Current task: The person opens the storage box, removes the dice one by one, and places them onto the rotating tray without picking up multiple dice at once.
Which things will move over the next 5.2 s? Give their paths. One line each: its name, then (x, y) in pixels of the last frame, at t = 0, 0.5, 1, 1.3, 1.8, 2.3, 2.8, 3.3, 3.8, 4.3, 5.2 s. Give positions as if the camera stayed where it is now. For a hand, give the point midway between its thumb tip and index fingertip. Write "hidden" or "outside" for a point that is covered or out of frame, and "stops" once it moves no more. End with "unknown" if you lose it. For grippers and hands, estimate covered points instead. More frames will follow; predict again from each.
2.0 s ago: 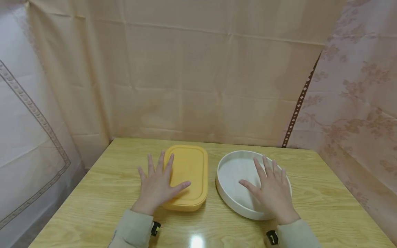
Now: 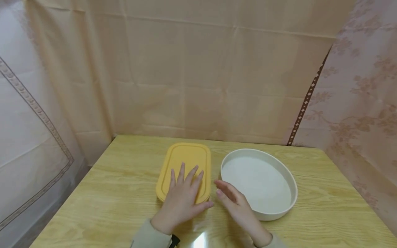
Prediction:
yellow plastic box lid: (185, 170) (185, 170) (185, 170) (185, 170) (185, 170) (185, 170) (185, 169) (185, 168) (184, 165) (181, 163) (166, 153)
left hand: (209, 187) (205, 193) (202, 202) (201, 202) (201, 202) (202, 202) (203, 200) (202, 197) (200, 193) (196, 186) (164, 164)
right hand: (217, 184) (216, 188) (212, 193) (212, 193) (209, 197) stops

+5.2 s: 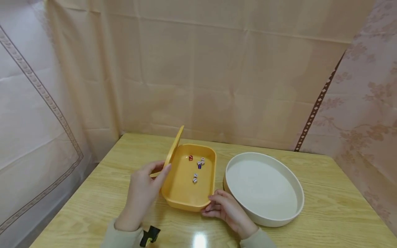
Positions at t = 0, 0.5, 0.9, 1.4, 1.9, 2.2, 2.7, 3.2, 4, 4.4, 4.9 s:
yellow plastic box lid: (172, 153) (163, 160) (160, 158) (156, 159) (151, 163) (149, 167) (148, 172) stops
left hand: (170, 164) (153, 162) (148, 162) (140, 165) (130, 172) (125, 179) (124, 191) (124, 195) (125, 194) (125, 186) (138, 170)
right hand: (210, 199) (210, 199) (209, 199) (210, 199) (209, 199) (209, 199) (209, 199) (209, 200) (210, 199) (212, 198) (225, 186)

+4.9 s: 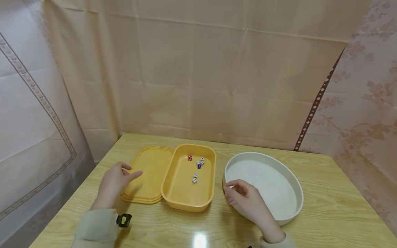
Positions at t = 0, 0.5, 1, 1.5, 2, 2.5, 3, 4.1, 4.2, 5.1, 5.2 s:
left hand: (137, 171) (151, 158) (168, 151) (183, 150) (192, 158) (195, 165) (196, 169) (196, 183) (196, 182) (199, 182) (200, 181)
right hand: (225, 186) (247, 176) (276, 173) (308, 176) (311, 181) (297, 183) (296, 186) (295, 192) stops

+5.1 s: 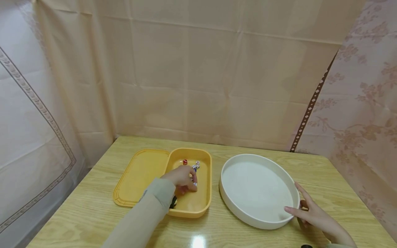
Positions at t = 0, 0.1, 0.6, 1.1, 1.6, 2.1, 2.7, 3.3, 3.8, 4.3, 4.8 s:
small white die: (195, 185) (196, 183) (199, 174) (207, 160) (220, 157) (241, 167) (260, 186) (266, 202) (265, 209) stops
left hand: (196, 188) (197, 186) (201, 177) (210, 163) (223, 159) (245, 170) (264, 190) (268, 205) (267, 213) stops

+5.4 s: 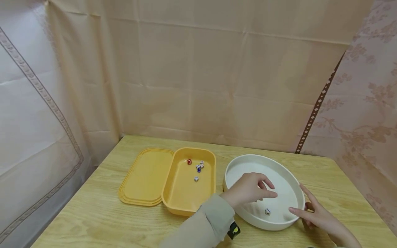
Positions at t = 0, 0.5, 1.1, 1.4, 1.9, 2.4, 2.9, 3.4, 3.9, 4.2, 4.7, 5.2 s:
small white die: (196, 178) (196, 178) (196, 178) (196, 178) (196, 178) (196, 178) (196, 178) (196, 178) (196, 178) (196, 176) (198, 168) (204, 159)
left hand: (275, 193) (254, 166) (220, 153) (213, 156) (208, 160) (206, 165) (203, 172) (199, 178) (198, 180) (199, 180) (200, 172) (207, 161)

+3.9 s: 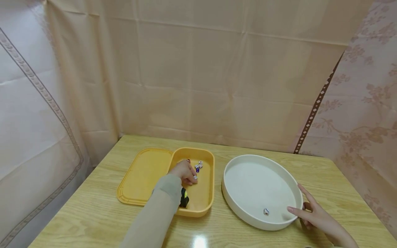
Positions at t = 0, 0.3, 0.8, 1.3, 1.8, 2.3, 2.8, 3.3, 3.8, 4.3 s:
small white die: (195, 178) (195, 176) (197, 168) (203, 158) (214, 153) (229, 158) (245, 167) (252, 181) (254, 188) (256, 194)
left hand: (197, 180) (198, 180) (199, 172) (206, 161) (218, 155) (232, 161) (249, 171) (255, 184) (257, 193) (257, 199)

